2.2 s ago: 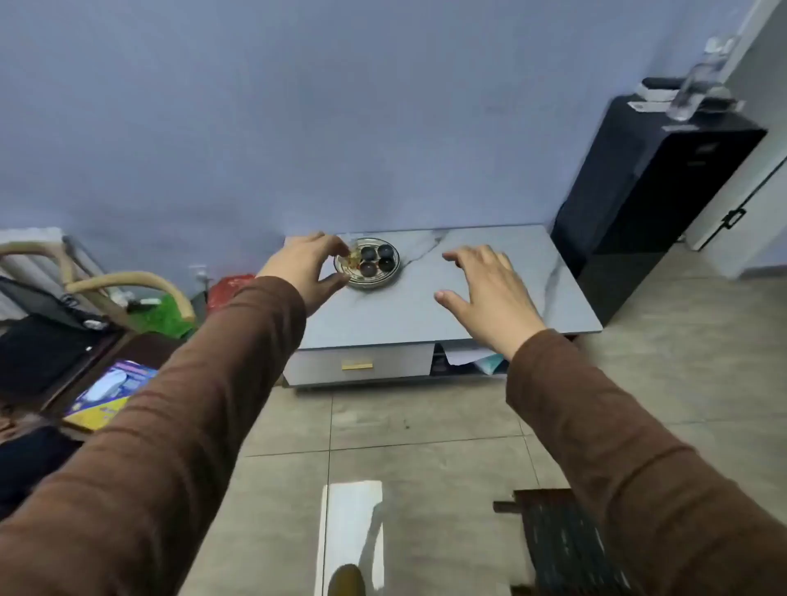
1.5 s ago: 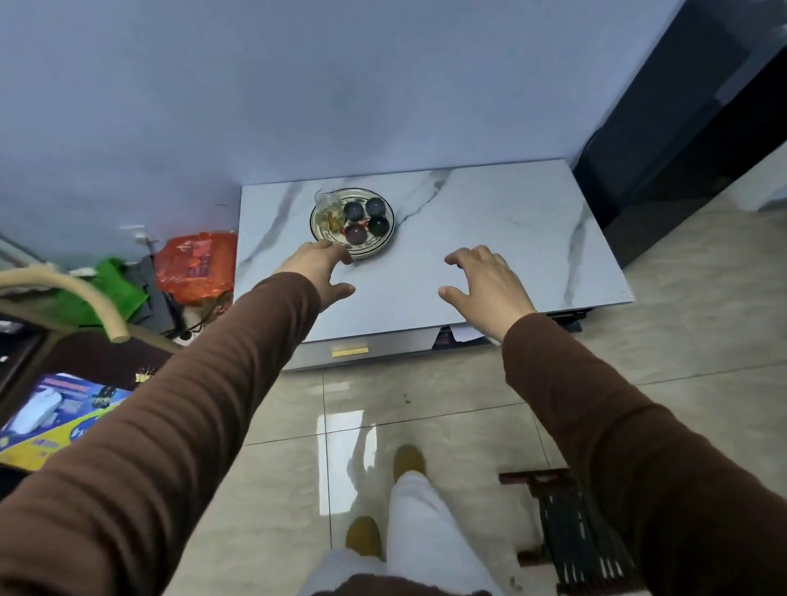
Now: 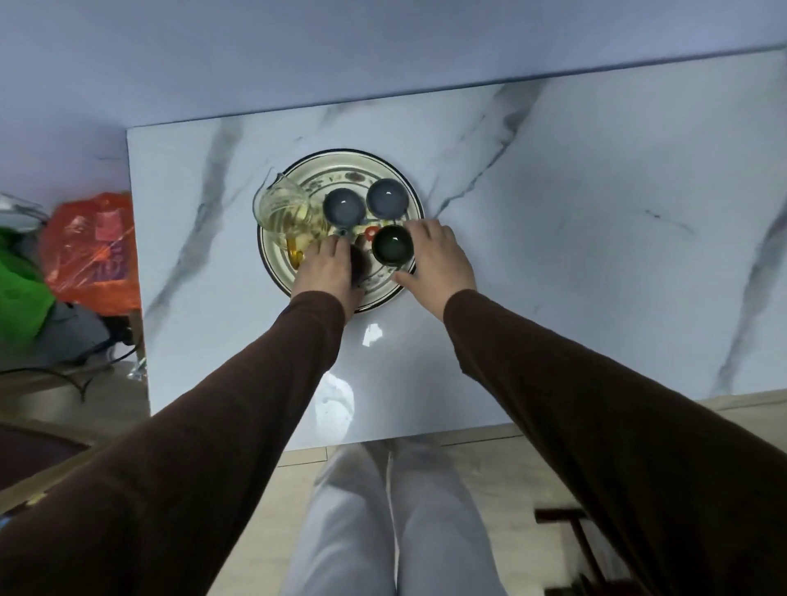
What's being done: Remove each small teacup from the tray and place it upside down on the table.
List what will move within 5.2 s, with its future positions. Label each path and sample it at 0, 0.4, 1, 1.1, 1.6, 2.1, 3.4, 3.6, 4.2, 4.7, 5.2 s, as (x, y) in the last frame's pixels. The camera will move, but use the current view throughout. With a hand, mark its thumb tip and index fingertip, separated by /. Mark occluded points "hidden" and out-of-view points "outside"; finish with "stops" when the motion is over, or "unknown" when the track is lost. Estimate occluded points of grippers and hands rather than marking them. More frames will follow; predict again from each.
purple-brown teacup: (355, 262) (355, 262) (452, 295) (494, 320) (623, 368) (681, 316) (647, 226) stops
dark green teacup: (392, 245) (389, 244) (515, 316) (555, 344) (699, 396) (762, 331) (709, 209) stops
left hand: (358, 291)/(343, 241) (363, 286)/(343, 242) (452, 325)/(449, 270) (495, 352)/(492, 294) (626, 401)/(627, 344) (687, 346)/(684, 292) (654, 242)/(644, 208) (646, 244)/(644, 206) (614, 269)/(612, 214) (517, 298)/(506, 245) (404, 281)/(380, 240)
right hand: (395, 273)/(408, 228) (381, 263)/(400, 221) (495, 334)/(531, 300) (536, 362)/(574, 330) (680, 413)/(720, 384) (749, 348)/(781, 317) (700, 228)/(718, 199) (698, 231)/(716, 198) (695, 242)/(705, 209) (579, 277)/(579, 250) (451, 260)/(462, 237)

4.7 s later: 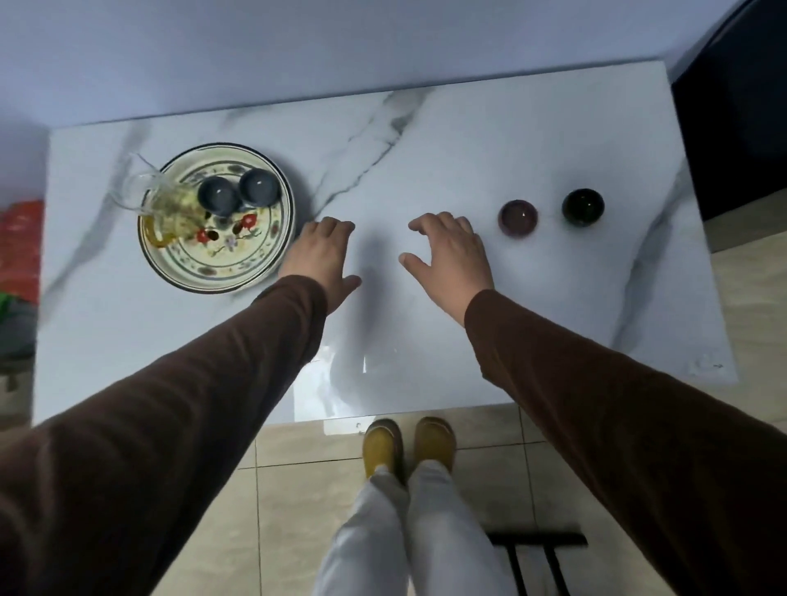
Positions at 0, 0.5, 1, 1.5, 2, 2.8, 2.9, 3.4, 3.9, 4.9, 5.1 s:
blue-gray teacup: (219, 195) (219, 195) (219, 195) (220, 191) (233, 192) (470, 291) (492, 299) (521, 280) (541, 281) (532, 280) (532, 280)
blue-gray teacup: (259, 188) (259, 188) (259, 188) (276, 187) (312, 193) (539, 321) (561, 325) (587, 287) (603, 268) (596, 270) (591, 269)
left hand: (358, 276)/(347, 224) (256, 259)/(236, 220) (243, 203)/(207, 215) (233, 181)/(208, 211) (247, 186)/(212, 205) (472, 318)/(454, 275) (493, 325)/(476, 284) (523, 301)/(505, 264) (548, 300)/(526, 268) (533, 306)/(525, 258) (517, 305)/(513, 258)
right hand: (407, 253)/(414, 229) (293, 238)/(311, 218) (260, 211)/(267, 167) (265, 205)/(272, 166) (289, 212)/(314, 177) (515, 335)/(554, 303) (538, 340)/(575, 307) (568, 302)/(596, 267) (593, 289)/(607, 253) (590, 292)/(599, 244) (585, 287)/(593, 246)

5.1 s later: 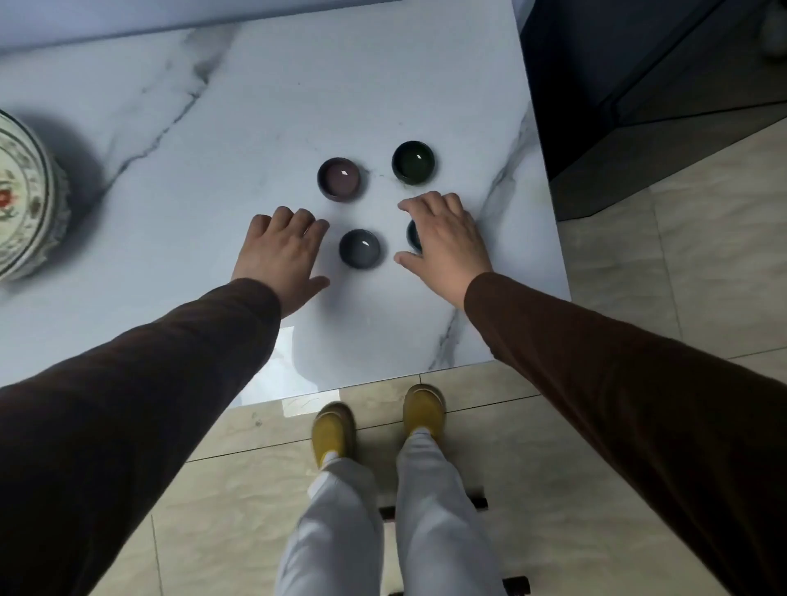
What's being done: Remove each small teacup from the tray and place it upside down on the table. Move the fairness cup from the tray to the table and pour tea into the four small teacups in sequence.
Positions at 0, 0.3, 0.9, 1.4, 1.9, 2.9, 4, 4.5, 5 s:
glass fairness cup with yellow handle: outside outside outside outside outside (66, 319) (417, 288) (443, 189) (397, 140)
left hand: (327, 279)/(318, 226) (217, 305)/(208, 251) outside outside outside outside (342, 298)/(350, 255) (360, 226)/(361, 184) (340, 203)/(321, 147)
right hand: (398, 254)/(404, 206) (304, 278)/(313, 239) (52, 301)/(74, 266) outside outside (15, 386)/outside (432, 323)/(423, 343) (477, 208)/(483, 234) (443, 127)/(448, 152)

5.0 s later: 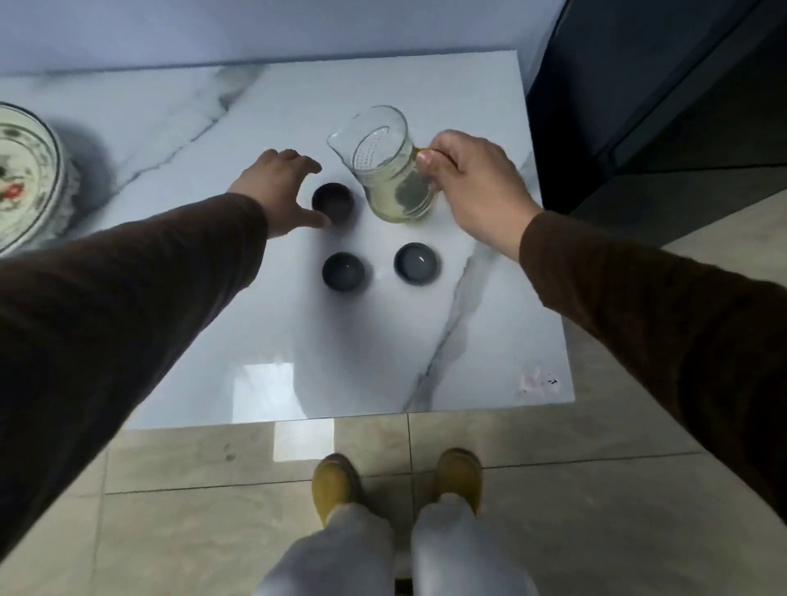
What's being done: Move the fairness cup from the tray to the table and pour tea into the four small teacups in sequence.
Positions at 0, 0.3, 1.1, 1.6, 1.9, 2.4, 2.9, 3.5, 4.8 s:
glass fairness cup with yellow handle: (387, 166) (382, 169) (384, 176) (380, 176) (374, 178) (368, 175) (363, 173) (367, 173) (370, 261)
left hand: (326, 222)/(315, 169) (329, 231)/(326, 179) (338, 223)/(330, 182) (338, 220)/(331, 185) (338, 220)/(331, 184) (340, 222)/(331, 185) (340, 222)/(331, 183) (340, 222)/(330, 183) (347, 298)/(343, 256)
right hand: (424, 148)/(430, 175) (402, 134)/(408, 152) (371, 142)/(388, 138) (359, 144)/(380, 146) (346, 148)/(366, 146) (337, 147)/(362, 146) (329, 154)/(357, 142) (334, 151)/(366, 144) (343, 243)/(382, 232)

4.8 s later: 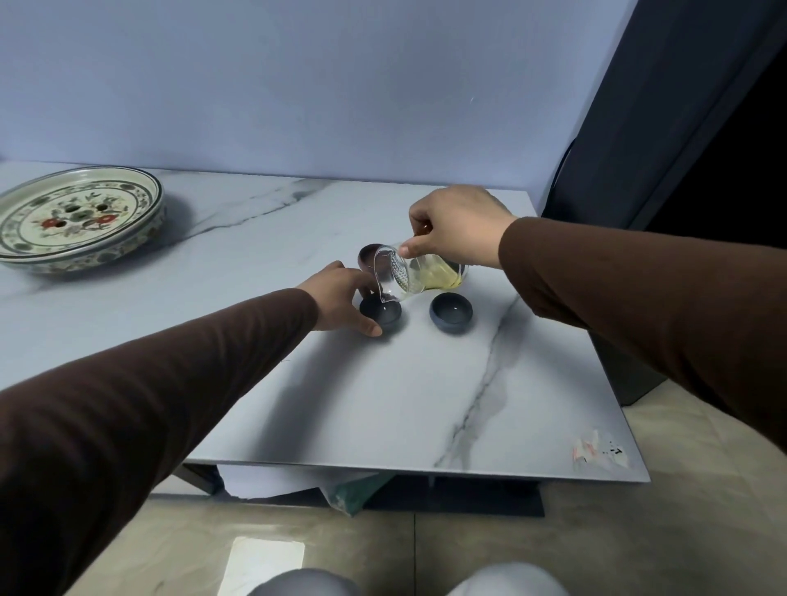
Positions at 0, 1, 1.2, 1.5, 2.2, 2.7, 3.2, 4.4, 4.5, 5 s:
glass fairness cup with yellow handle: (418, 270) (413, 266) (413, 265) (413, 263) (482, 227) (501, 217) (491, 218) (476, 214) (484, 215) (506, 232)
left hand: (381, 331)/(382, 296) (379, 327)/(382, 293) (378, 327)/(381, 294) (378, 327)/(381, 293) (399, 261)/(400, 232) (445, 273)/(442, 241) (445, 271)/(445, 246) (446, 271)/(443, 251) (446, 271)/(443, 252) (441, 273)/(440, 242)
right hand: (396, 250)/(435, 239) (389, 243)/(417, 225) (389, 241)/(418, 226) (388, 239)/(416, 224) (476, 188)/(502, 201) (481, 192)/(515, 193) (473, 198)/(498, 192) (462, 194)/(488, 184) (469, 194)/(497, 188) (493, 201)/(527, 210)

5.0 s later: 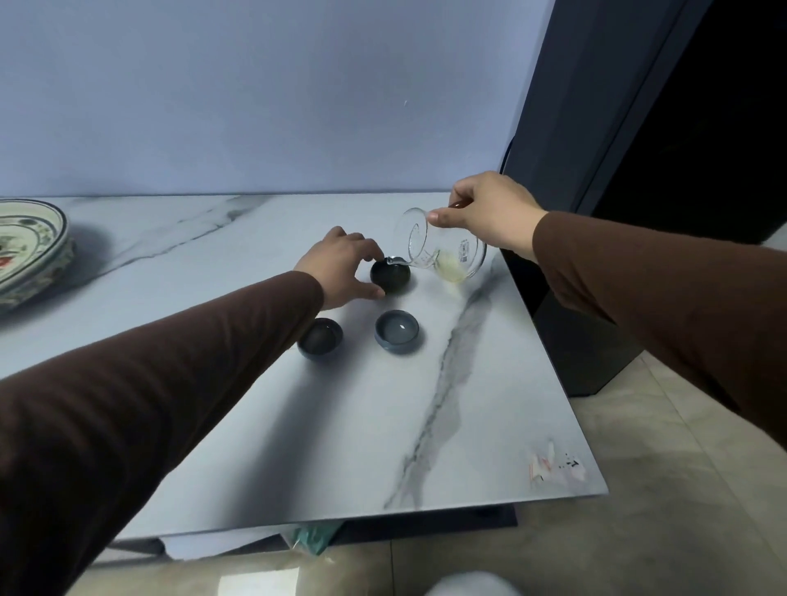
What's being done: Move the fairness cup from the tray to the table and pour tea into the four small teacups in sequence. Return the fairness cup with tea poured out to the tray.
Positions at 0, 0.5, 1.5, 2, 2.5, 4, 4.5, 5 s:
glass fairness cup with yellow handle: (441, 245) (424, 290) (405, 297) (405, 297) (405, 299) (460, 293) (401, 249) (362, 203)
left hand: (383, 290)/(380, 257) (392, 350)/(390, 311) (391, 350)/(391, 309) (392, 351)/(390, 311) (392, 352)/(384, 309) (392, 350)/(390, 309) (344, 285)/(346, 269) (315, 256)/(315, 243)
right hand: (425, 213)/(461, 220) (409, 271)/(444, 259) (395, 290)/(413, 267) (395, 291)/(412, 269) (397, 293)/(411, 275) (449, 249)/(487, 266) (426, 200)/(438, 234) (387, 167)/(409, 194)

